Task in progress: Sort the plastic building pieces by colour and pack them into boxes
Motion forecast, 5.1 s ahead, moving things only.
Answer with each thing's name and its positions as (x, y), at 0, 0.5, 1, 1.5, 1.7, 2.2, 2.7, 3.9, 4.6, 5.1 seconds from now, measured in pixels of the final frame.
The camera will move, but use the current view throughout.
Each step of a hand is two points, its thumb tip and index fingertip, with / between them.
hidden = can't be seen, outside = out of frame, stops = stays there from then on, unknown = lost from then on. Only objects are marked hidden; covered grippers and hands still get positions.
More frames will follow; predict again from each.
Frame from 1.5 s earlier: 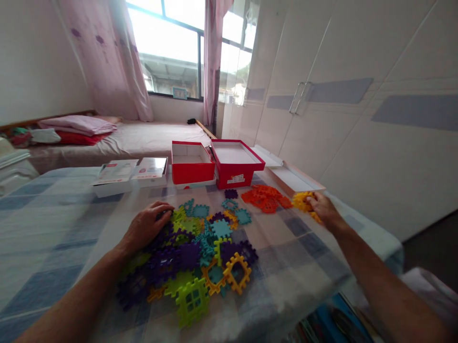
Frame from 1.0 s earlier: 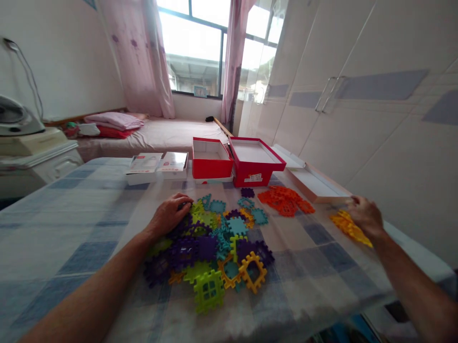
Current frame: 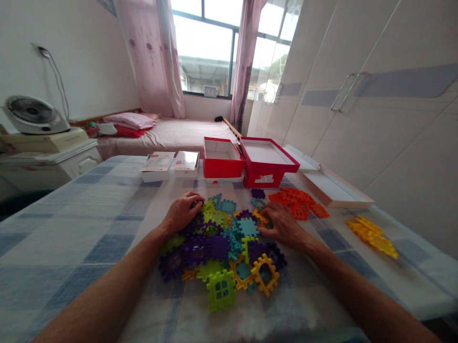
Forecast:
yellow open-frame piece: (260, 218) (272, 205) (362, 221) hidden hidden hidden hidden hidden hidden hidden
small yellow piece: hidden (240, 219) (240, 219) (240, 219) (240, 219) (247, 208) (261, 271) hidden hidden hidden
yellow arch-frame piece: (266, 274) (266, 274) (266, 274) (266, 274) (266, 274) (266, 274) (275, 279) hidden hidden hidden
yellow arch-frame piece: (243, 272) (243, 272) (243, 272) (243, 272) (243, 272) (243, 272) (243, 272) (243, 272) (239, 257) (187, 283)
right hand: (259, 228)/(262, 218) (275, 216)/(278, 198) (357, 219)/(364, 219) (292, 217)/(286, 210) (251, 220)/(245, 212) (252, 207)/(251, 203) (277, 278)/(262, 259) (290, 250)/(282, 233) (247, 273)/(243, 267) (202, 286)/(200, 283)

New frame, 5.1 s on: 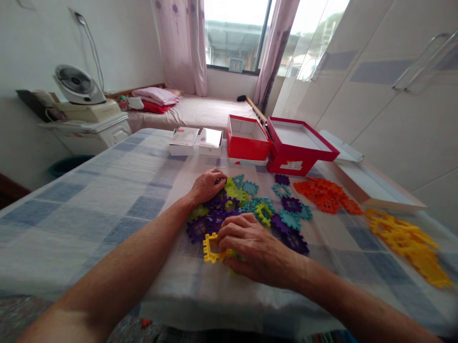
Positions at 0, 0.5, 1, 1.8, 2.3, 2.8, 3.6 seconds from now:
yellow arch-frame piece: (213, 248) (216, 234) (213, 232) (218, 225) (232, 194) (237, 188) (215, 237)
yellow toothed piece: hidden hidden hidden hidden (241, 185) (256, 177) hidden
right hand: (227, 253)/(225, 250) (222, 231)/(221, 231) (217, 244)/(216, 228) (219, 239)/(217, 217) (237, 198)/(237, 193) (249, 184)/(253, 183) (224, 237)/(225, 235)

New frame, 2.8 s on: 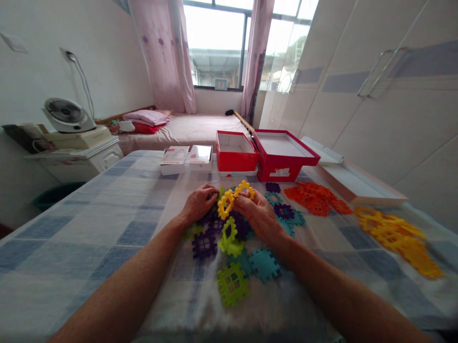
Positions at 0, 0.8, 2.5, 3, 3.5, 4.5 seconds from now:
yellow arch-frame piece: (227, 203) (210, 256) hidden hidden hidden hidden
right hand: (238, 198)/(242, 196) (219, 254)/(220, 253) unknown

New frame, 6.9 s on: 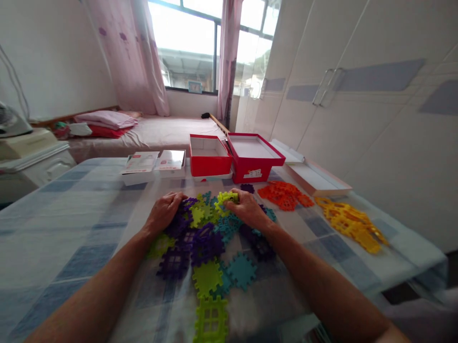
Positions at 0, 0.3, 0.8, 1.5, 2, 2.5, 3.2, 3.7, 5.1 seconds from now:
green arch-frame piece: (228, 199) (254, 186) (204, 210) (201, 205) (239, 193) (323, 237) stops
green open-frame piece: (229, 199) (255, 186) (208, 208) (207, 202) (252, 191) (329, 237) hidden hidden hidden
left hand: (184, 193)/(189, 200) (184, 194)/(190, 201) (185, 194)/(190, 201) (185, 194)/(191, 202) (185, 194)/(191, 202) (185, 196)/(190, 202) (186, 196)/(190, 202) (186, 196)/(190, 202) (187, 203)/(191, 199)
right hand: (227, 202)/(230, 204) (252, 187)/(251, 180) (207, 211)/(209, 209) (203, 206)/(201, 204) (239, 185)/(235, 189) (329, 236)/(313, 223) (323, 222)/(320, 214) (219, 214)/(222, 205) (212, 221)/(215, 211)

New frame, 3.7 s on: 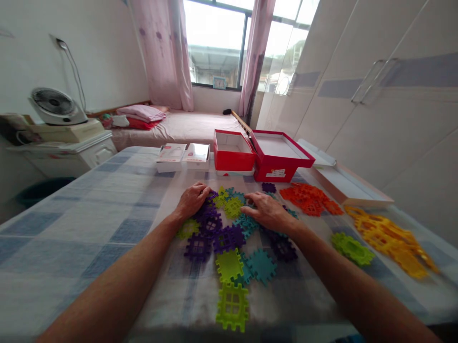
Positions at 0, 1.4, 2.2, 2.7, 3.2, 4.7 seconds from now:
green toothed piece: (233, 208) (233, 211) (232, 212) (234, 211) (221, 202) (330, 244)
green toothed piece: (221, 198) (221, 198) (221, 198) (221, 198) (217, 197) (329, 244)
left hand: (210, 187)/(212, 194) (210, 194)/(214, 191) (206, 190)/(208, 187) (205, 189)/(208, 185) (204, 189)/(204, 180) (204, 189)/(204, 181)
right hand: (241, 208)/(243, 201) (233, 214)/(235, 205) (235, 209)/(237, 206) (235, 210)/(228, 199) (221, 206)/(215, 202) (327, 242)/(320, 231)

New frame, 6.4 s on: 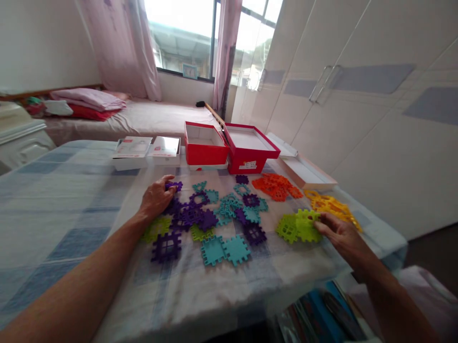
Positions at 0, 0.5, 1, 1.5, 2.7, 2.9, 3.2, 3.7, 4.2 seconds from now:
green window piece: (308, 225) (318, 251) (318, 251) (318, 251) hidden hidden hidden hidden hidden
green square piece: (203, 232) (203, 232) (203, 232) (203, 232) (174, 214) (157, 223) (153, 229) stops
purple toothed piece: (173, 186) (173, 186) (174, 185) (171, 182) (153, 175) stops
solid purple square piece: (205, 219) (205, 219) (205, 219) (201, 211) hidden hidden (206, 208) stops
left hand: (176, 186)/(175, 177) (176, 186)/(175, 177) (175, 187)/(176, 177) (174, 182)/(174, 175) (157, 175)/(157, 171) stops
right hand: (313, 221)/(307, 219) (319, 227)/(318, 218) (218, 236)/(208, 220) (211, 210)/(205, 213) (177, 214)/(176, 217) (159, 224)/(162, 224) (157, 229)/(153, 226) (164, 225)/(156, 221) (152, 243)/(155, 221)

